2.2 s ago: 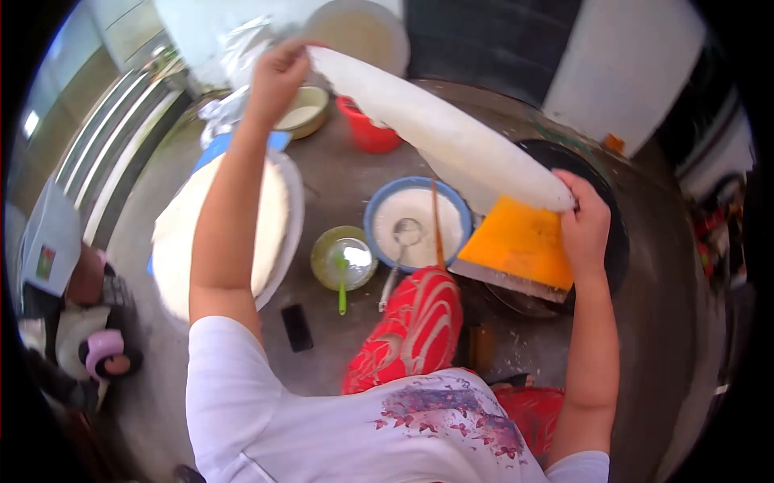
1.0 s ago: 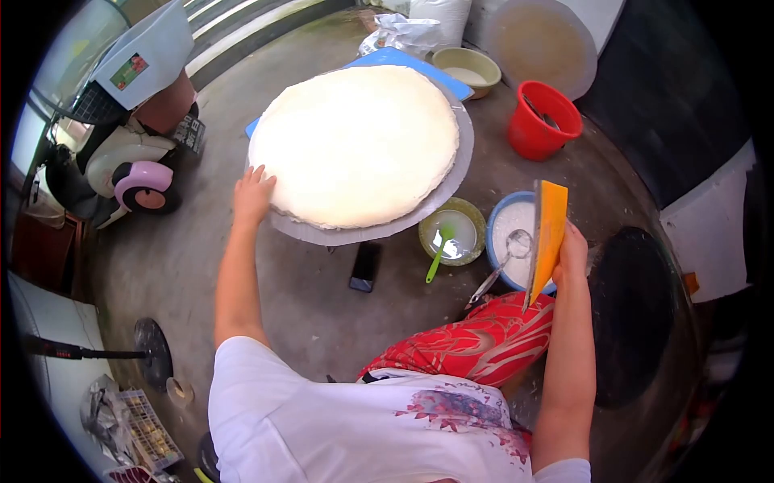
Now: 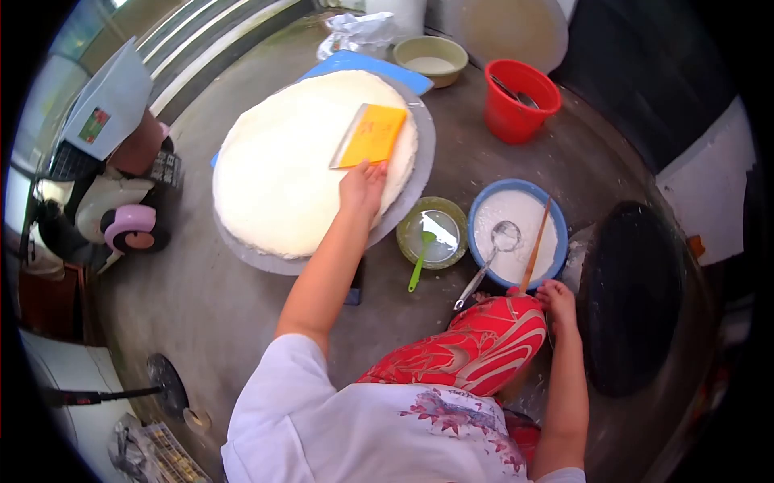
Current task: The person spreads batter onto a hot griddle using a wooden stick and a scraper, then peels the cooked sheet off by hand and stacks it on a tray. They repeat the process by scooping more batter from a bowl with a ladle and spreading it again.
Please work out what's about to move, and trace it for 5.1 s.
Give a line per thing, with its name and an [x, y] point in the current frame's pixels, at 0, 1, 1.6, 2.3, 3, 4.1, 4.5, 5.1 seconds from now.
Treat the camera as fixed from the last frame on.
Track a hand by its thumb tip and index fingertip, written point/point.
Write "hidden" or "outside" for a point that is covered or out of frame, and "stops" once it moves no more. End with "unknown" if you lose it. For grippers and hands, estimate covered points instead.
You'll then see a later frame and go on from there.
metal ladle: [490, 258] [507, 252] [514, 254] [505, 235] [533, 239] [556, 232] [584, 219] [533, 247]
long flat wooden stick: [536, 246] [596, 275] [602, 295] [604, 296] [603, 293] [601, 282] [606, 310] [599, 308]
left hand: [365, 160]/[368, 158] [495, 261]/[498, 271] [486, 263]/[477, 265] [482, 256]/[477, 256] [505, 259]/[497, 257] [522, 248]/[525, 259] [551, 235]/[554, 247] [505, 264]/[508, 271]
right hand: [544, 281]/[541, 280] [582, 357]/[578, 354] [576, 378]/[573, 375] [577, 380]/[575, 377] [578, 376]/[575, 373] [584, 375]/[583, 368] [579, 388]/[582, 382] [577, 385]/[577, 381]

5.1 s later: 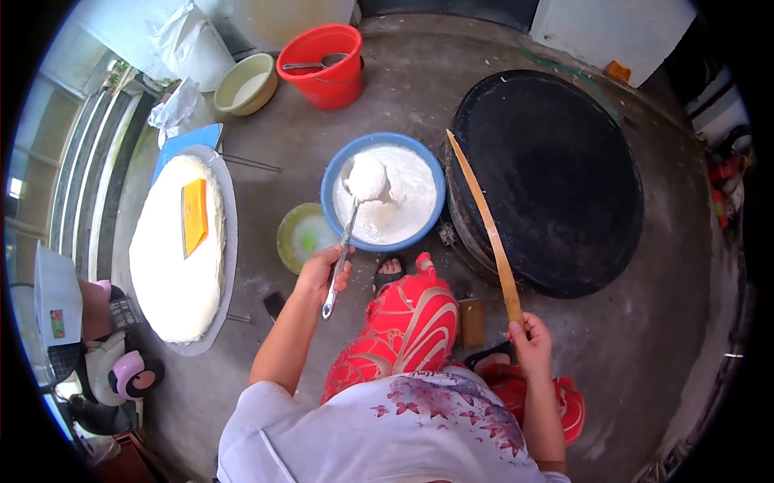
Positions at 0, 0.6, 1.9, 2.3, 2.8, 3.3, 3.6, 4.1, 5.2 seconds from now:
metal ladle: [353, 217] [429, 99] [477, 132] [502, 76] [435, 123] [386, 208] [384, 208] stops
long flat wooden stick: [489, 226] [532, 198] [540, 176] [523, 169] [523, 144] [533, 140] [505, 131] [563, 137] [579, 146]
left hand: [339, 249]/[350, 252] [406, 139]/[429, 143] [477, 150]/[480, 150] [491, 86]/[515, 87] [416, 147]/[443, 142] [374, 228]/[392, 220] [372, 230]/[389, 222] stops
right hand: [512, 324]/[512, 318] [549, 287]/[557, 263] [569, 253]/[572, 226] [553, 232]/[549, 206] [545, 211]/[546, 187] [553, 206]/[554, 181] [542, 195]/[545, 171] [566, 185]/[572, 167] [574, 195]/[584, 174]

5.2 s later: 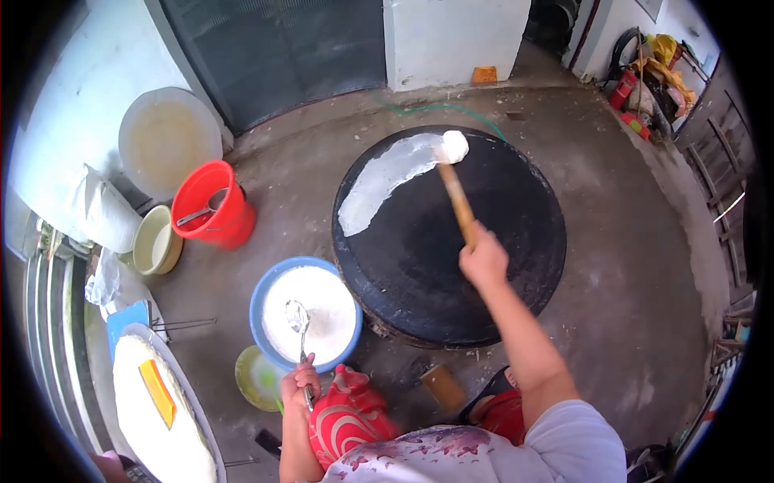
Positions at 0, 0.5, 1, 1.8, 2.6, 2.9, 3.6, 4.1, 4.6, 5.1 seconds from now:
metal ladle: [301, 344] [301, 346] [302, 344] [280, 348] [296, 349] [295, 350] [290, 355] [285, 359] [280, 363] [279, 369]
long flat wooden stick: [456, 197] [465, 183] [503, 192] [539, 184] [498, 202] [483, 210] [454, 232] [480, 230] [423, 272] [416, 313]
left hand: [302, 363]/[311, 355] [300, 363]/[308, 354] [300, 361]/[308, 353] [279, 368]/[289, 358] [295, 369]/[310, 358] [292, 371]/[308, 363] [287, 376]/[302, 368] [284, 379]/[299, 372] [281, 382]/[296, 375] [279, 386]/[294, 377]
right hand: [471, 246]/[473, 221] [479, 224]/[486, 199] [503, 247]/[517, 217] [552, 223]/[548, 211] [527, 230]/[523, 222] [508, 236]/[503, 228] [488, 258]/[483, 248] [495, 273]/[493, 261] [462, 295]/[458, 282] [456, 351]/[454, 337]

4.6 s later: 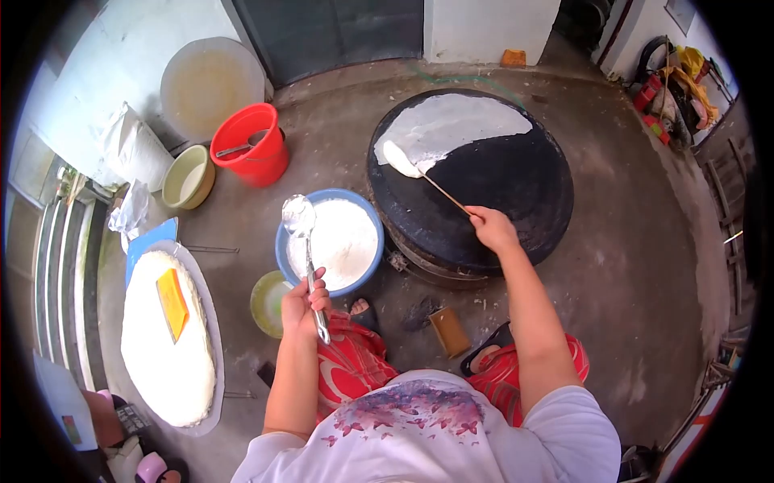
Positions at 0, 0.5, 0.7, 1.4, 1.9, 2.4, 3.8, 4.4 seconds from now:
metal ladle: [308, 257] [306, 263] [301, 263] [295, 265] [295, 268] [298, 269] [320, 262] [341, 251]
long flat wooden stick: [445, 194] [436, 230] [451, 230] [380, 232] [394, 236] [429, 265] [492, 275] [543, 235]
left hand: [305, 277]/[321, 270] [302, 281]/[319, 273] [297, 282]/[314, 275] [292, 287]/[308, 279] [291, 287]/[307, 280] [294, 286]/[309, 279] [314, 276]/[331, 270] [334, 267]/[350, 261]
right hand: [477, 218]/[474, 208] [469, 270]/[467, 259] [451, 292]/[457, 275] [375, 263]/[393, 231] [384, 263]/[402, 234] [411, 297]/[433, 266] [493, 309]/[496, 286] [542, 284]/[548, 262]

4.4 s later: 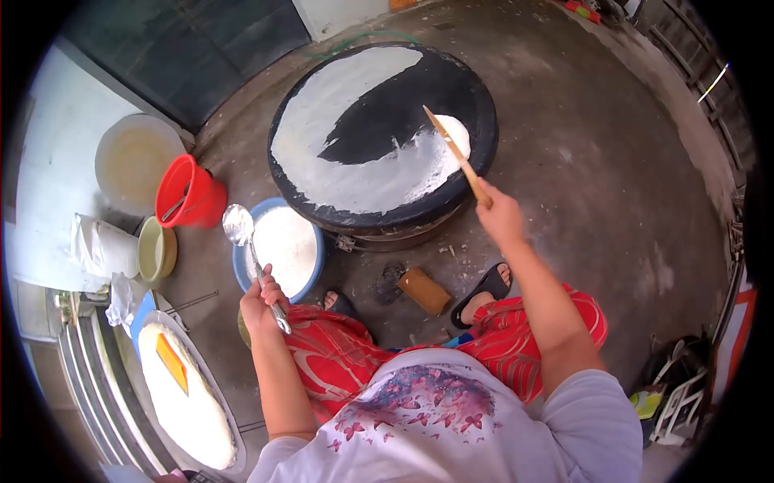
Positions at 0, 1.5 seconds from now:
metal ladle: [255, 261] [265, 239]
long flat wooden stick: [460, 157] [478, 93]
left hand: [255, 277]/[267, 266] [263, 255]/[274, 246]
right hand: [482, 210]/[479, 184] [513, 118]/[498, 104]

